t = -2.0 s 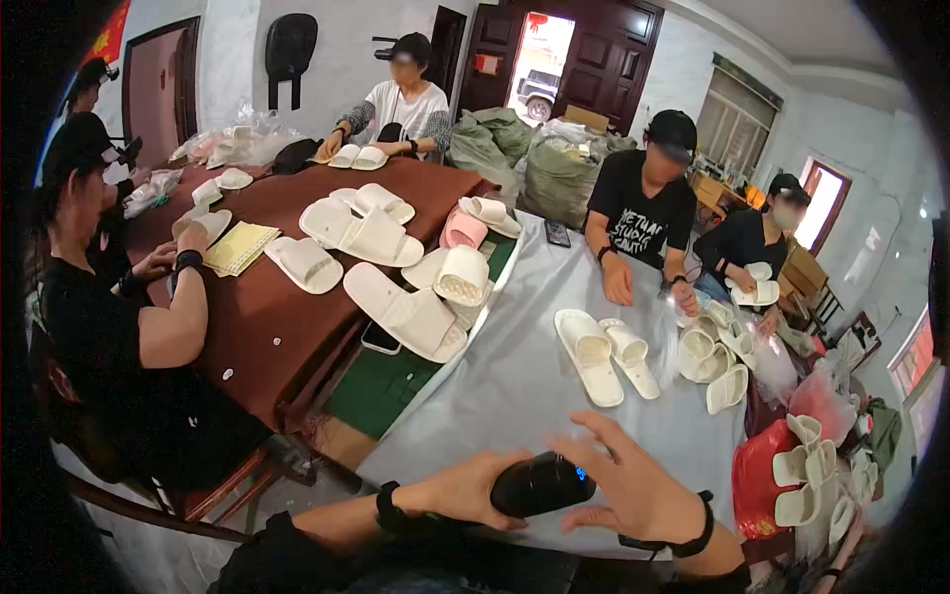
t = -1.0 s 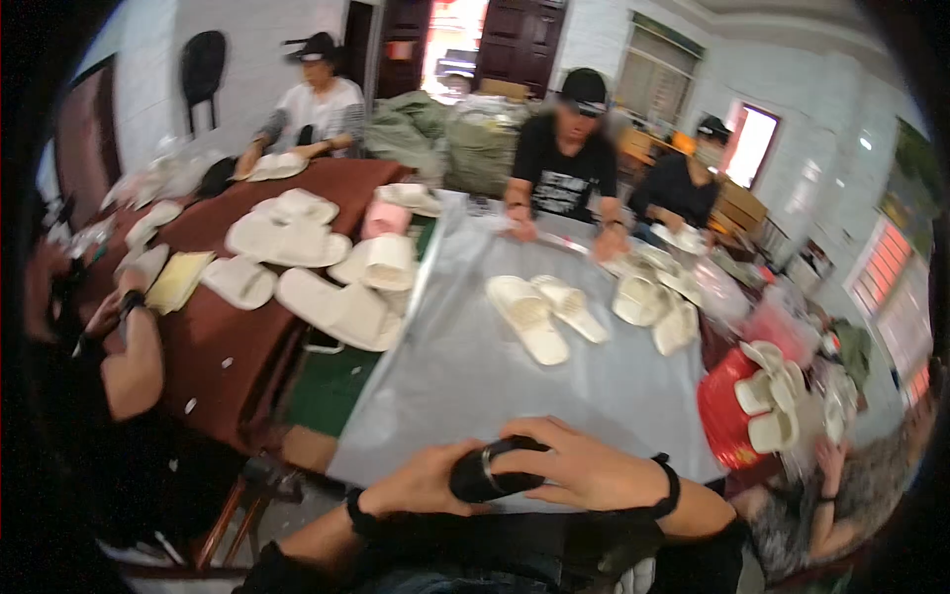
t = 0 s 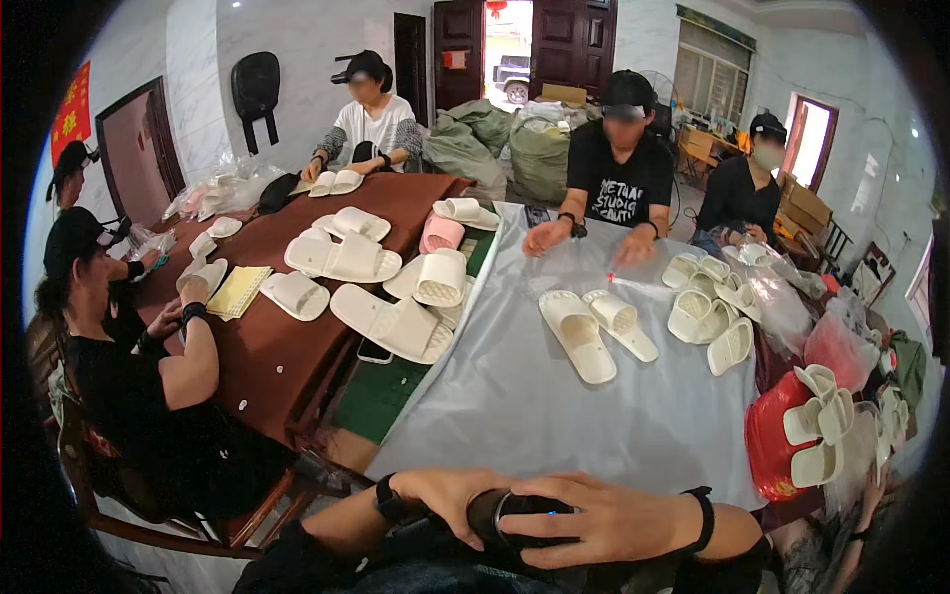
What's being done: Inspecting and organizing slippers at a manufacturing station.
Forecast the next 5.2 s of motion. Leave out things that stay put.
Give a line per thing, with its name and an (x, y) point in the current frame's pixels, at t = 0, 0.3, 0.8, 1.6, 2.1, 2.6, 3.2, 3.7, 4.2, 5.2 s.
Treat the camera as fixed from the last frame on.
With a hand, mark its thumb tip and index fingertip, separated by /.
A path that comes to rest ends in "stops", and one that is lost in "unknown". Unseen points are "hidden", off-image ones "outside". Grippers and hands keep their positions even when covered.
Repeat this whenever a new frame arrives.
black thermos bottle: (487, 517) (521, 499) (568, 484) (546, 560) outside outside outside (561, 546) (506, 498) (475, 568)
black thermos lid: (537, 521) (621, 501) (706, 429) hidden hidden hidden hidden hidden (571, 482) (501, 565)
left hand: (477, 550)/(536, 508) (498, 546)/(557, 488) (551, 496)/(584, 411) (581, 533)/(630, 503) (610, 570)/(703, 530) (619, 579)/(721, 530) outside (592, 505)/(628, 469) (496, 543)/(517, 481) (457, 589)/(509, 559)
right hand: (558, 556)/(532, 555) (638, 535)/(614, 542) (665, 504)/(726, 428) (639, 500)/(677, 428) (651, 484)/(676, 426) (632, 482)/(652, 419) (629, 474)/(648, 417) (632, 479)/(652, 413) (574, 522)/(573, 460) (521, 590)/(488, 566)

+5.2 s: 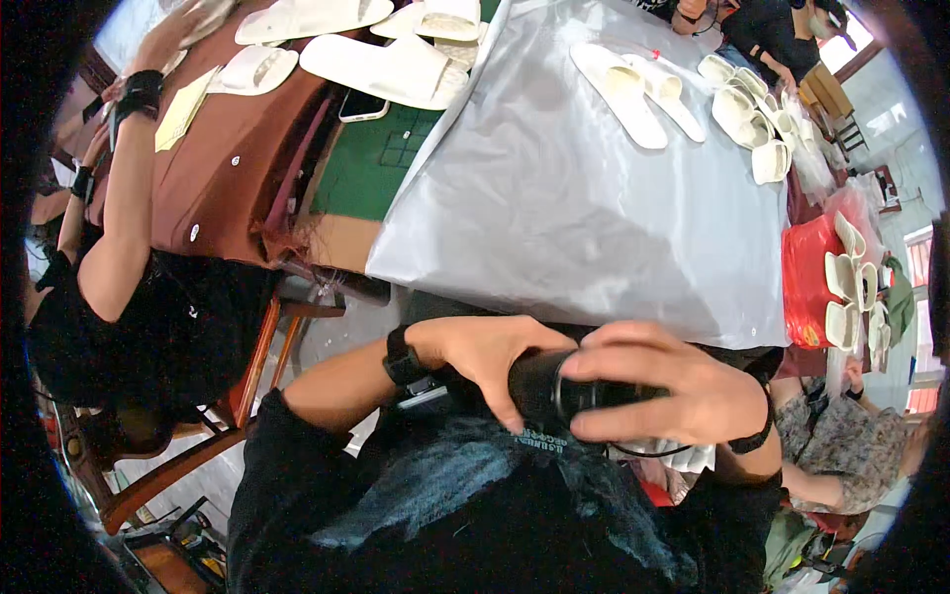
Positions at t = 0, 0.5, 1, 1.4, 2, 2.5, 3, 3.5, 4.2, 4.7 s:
black thermos bottle: (537, 392) (553, 374) (551, 375) (575, 379) (691, 375) hidden hidden hidden hidden hidden
black thermos lid: (601, 392) (610, 393) (602, 392) (617, 390) (707, 394) hidden hidden hidden hidden hidden
left hand: (519, 429)/(577, 375) (538, 419)/(585, 352) (538, 410)/(580, 357) (548, 397)/(594, 355) (592, 296)/(618, 267) (533, 270)/(549, 257) (523, 284)/(542, 266) (529, 290)/(543, 271) (548, 282)/(557, 258) (390, 247)/(391, 221)
right hand: (624, 428)/(590, 398) (611, 414)/(623, 311) (605, 439)/(591, 383) (597, 395)/(633, 374) (700, 391)/(728, 391) (627, 337)/(640, 333) (580, 323)/(590, 319) (531, 303)/(539, 298) (617, 293)/(622, 289) (665, 321)/(668, 315)

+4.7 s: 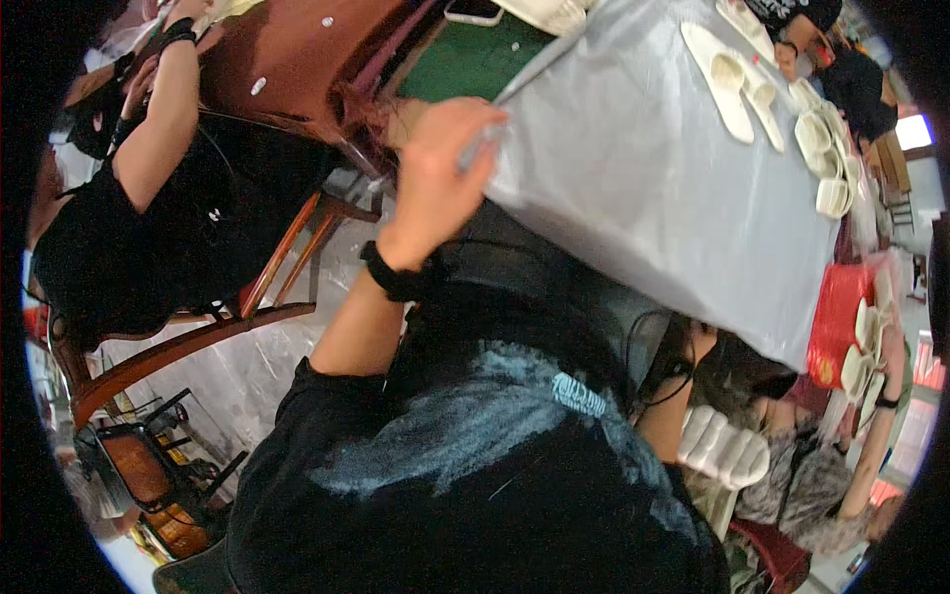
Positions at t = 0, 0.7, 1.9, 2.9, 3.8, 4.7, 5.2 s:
left hand: (486, 146)/(498, 118) (515, 134)/(526, 121) (516, 144)/(526, 131) (502, 156)/(521, 142) (492, 135)/(512, 125) (498, 143)/(514, 127) (504, 142)/(520, 129)
right hand: (697, 312)/(700, 307) (714, 336)/(721, 336) (756, 296)/(766, 286) (741, 291)/(751, 281) (734, 274)/(747, 262) (733, 290)/(742, 274) (815, 469)/(826, 468)

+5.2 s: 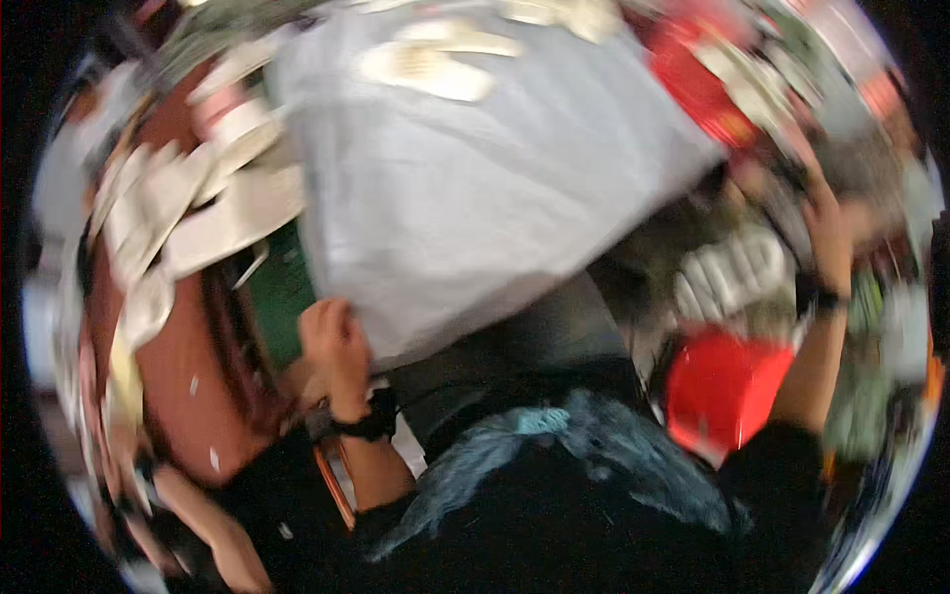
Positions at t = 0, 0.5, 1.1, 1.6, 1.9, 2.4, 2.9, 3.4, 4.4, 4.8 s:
red plastic stool: (724, 389) (733, 396) (781, 409) (881, 212) (540, 109) (533, 148) (475, 109) (450, 138) (479, 113) (479, 113)
wooden chair: hidden hidden hidden hidden hidden hidden hidden hidden (488, 476) (564, 526)
left hand: (349, 319)/(346, 303) (352, 308)/(352, 297) (364, 315)/(359, 303) (361, 311)/(356, 301) (358, 310)/(354, 300) (367, 194)/(374, 162) (322, 123)/(323, 111) (382, 276)/(376, 245) (462, 564)/(439, 572) (557, 576)/outside
right hand: (808, 200)/(815, 186) (801, 383)/(801, 399) (874, 396)/(875, 410) unknown

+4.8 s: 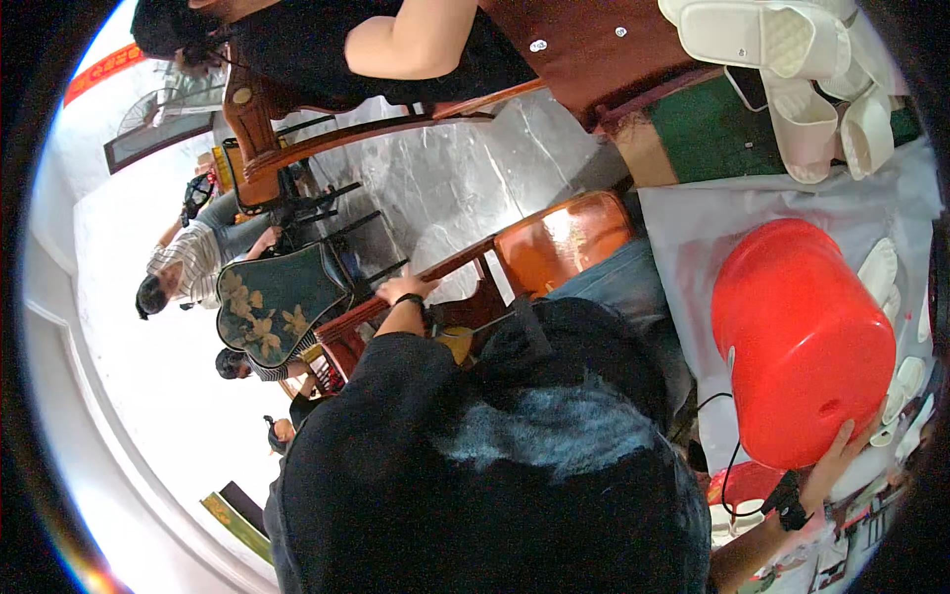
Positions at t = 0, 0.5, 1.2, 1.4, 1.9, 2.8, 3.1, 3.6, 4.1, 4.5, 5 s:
pair of white slippers: (757, 33) (757, 33) (757, 33) (757, 33) (757, 33) (757, 33) (757, 33) (757, 33) (757, 33) (757, 33) (777, 21)
wooden chair: (482, 282) (477, 286) (460, 276) (474, 258) hidden hidden hidden hidden hidden hidden hidden
left hand: (439, 284)/(408, 271) (411, 314)/(389, 296) (381, 287)/(373, 281) (413, 244)/(408, 235) (586, 164)/(608, 149) (652, 260)/(674, 233) (621, 248)/(641, 221) (785, 280)/(833, 261) (794, 362)/(856, 340) (787, 149)/(800, 137) (760, 34)/(753, 15)
right hand: (855, 418)/(882, 401) (845, 421)/(875, 406) (846, 419)/(875, 403) (838, 424)/(871, 410) (661, 452)/(680, 448) (717, 427)/(729, 423) (801, 442)/(829, 446) (802, 418)/(834, 432) stops

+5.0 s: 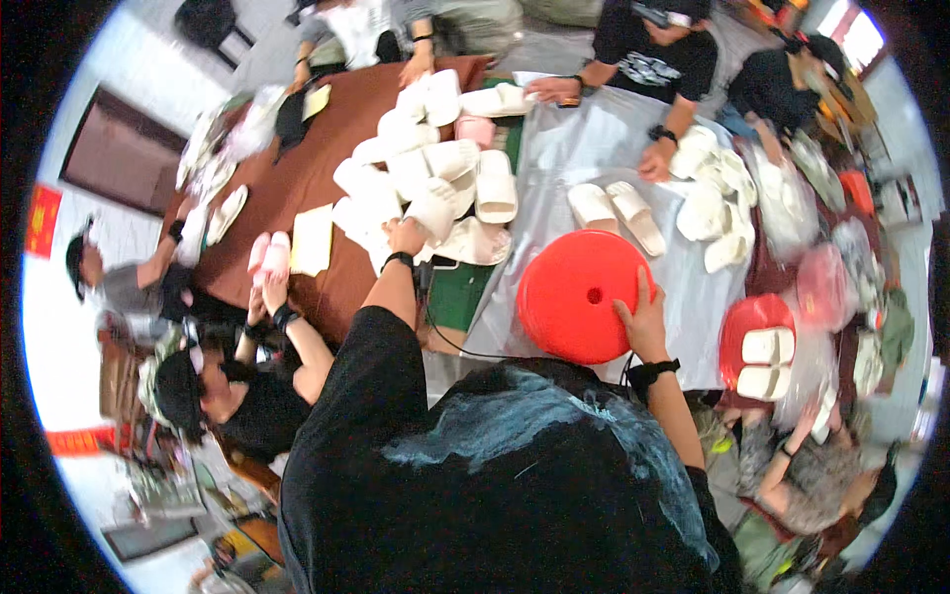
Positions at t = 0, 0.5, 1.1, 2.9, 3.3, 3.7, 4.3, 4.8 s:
pair of white slippers: (423, 212) (412, 217) (349, 225) (607, 309) stops
clear plastic bags: hidden hidden hidden (622, 494) (622, 494) (621, 494) (632, 495) (799, 351)
left hand: (424, 228)/(417, 222) (412, 233)/(403, 217) (347, 238)/(343, 218) (566, 273)/(611, 231) (615, 288)/(622, 241) (618, 289)/(620, 238) (615, 292)/(628, 248) (619, 307)/(639, 263)
right hand: (619, 301)/(647, 268) (614, 304)/(642, 270) (615, 302)/(643, 267) (596, 466)/(594, 464) (594, 446)/(594, 453) (590, 452)/(590, 458) (622, 535)/(621, 534) (769, 428)/(779, 418)

